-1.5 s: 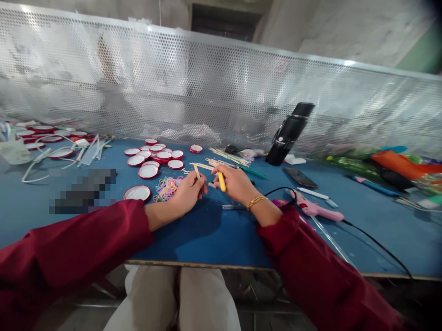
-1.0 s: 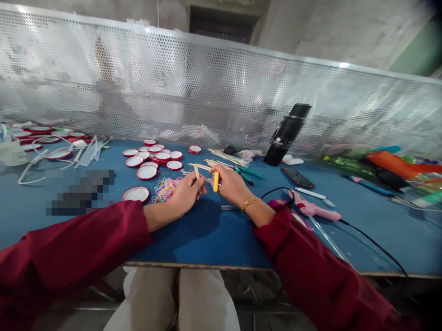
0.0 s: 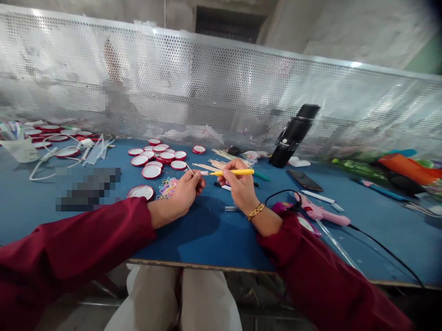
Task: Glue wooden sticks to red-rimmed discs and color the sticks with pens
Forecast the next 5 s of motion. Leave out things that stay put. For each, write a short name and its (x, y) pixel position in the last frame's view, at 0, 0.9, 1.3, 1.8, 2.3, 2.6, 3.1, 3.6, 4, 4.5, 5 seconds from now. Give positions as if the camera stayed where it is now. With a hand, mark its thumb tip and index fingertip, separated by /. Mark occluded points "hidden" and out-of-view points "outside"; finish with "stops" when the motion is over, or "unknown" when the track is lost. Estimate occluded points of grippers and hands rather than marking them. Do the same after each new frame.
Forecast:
small wooden craft stick: (190, 170) (193, 165) (187, 164) (192, 169) (196, 169) (197, 169) (197, 169) (193, 169) (201, 172) stops
yellow pen: (232, 173) (226, 173) (218, 163) (218, 172) (225, 195) stops
white marker with black end: (227, 188) (227, 188) (227, 188) (227, 188) (227, 188) (227, 187) (231, 175) (221, 178) (229, 170) (265, 152) (229, 168)
left hand: (203, 172)/(201, 179) (205, 169)/(204, 179) (199, 166)/(201, 173) (204, 172)/(204, 178) (206, 175)/(209, 179) (208, 174)/(209, 180) (207, 173)/(208, 179) (206, 173)/(205, 177) (213, 177)/(210, 186) (216, 179)/(213, 189) (215, 176)/(210, 186)
right hand: (223, 168)/(225, 171) (216, 170)/(216, 170) (238, 156)/(236, 162) (223, 176)/(217, 171) (226, 194)/(226, 192) (232, 188)/(231, 188) (231, 178)/(232, 178) (220, 177)/(219, 174) (224, 165)/(219, 171) (260, 142)/(250, 152) (215, 178)/(220, 165)

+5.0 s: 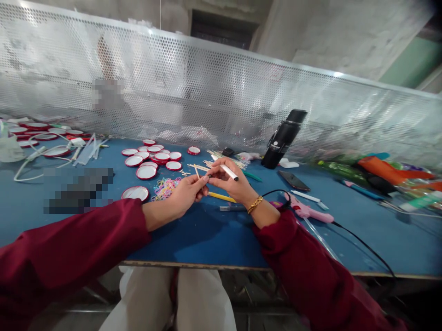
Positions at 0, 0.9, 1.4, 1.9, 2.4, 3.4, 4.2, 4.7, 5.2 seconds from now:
white marker with black end: (225, 168) (228, 168) (227, 179) (224, 183) stops
left hand: (210, 176)/(206, 186) (210, 182)/(211, 187) (211, 186)/(211, 190) stops
right hand: (211, 178)/(215, 166) (227, 162)/(218, 160) (217, 174)/(213, 173) (212, 177)/(215, 180) stops

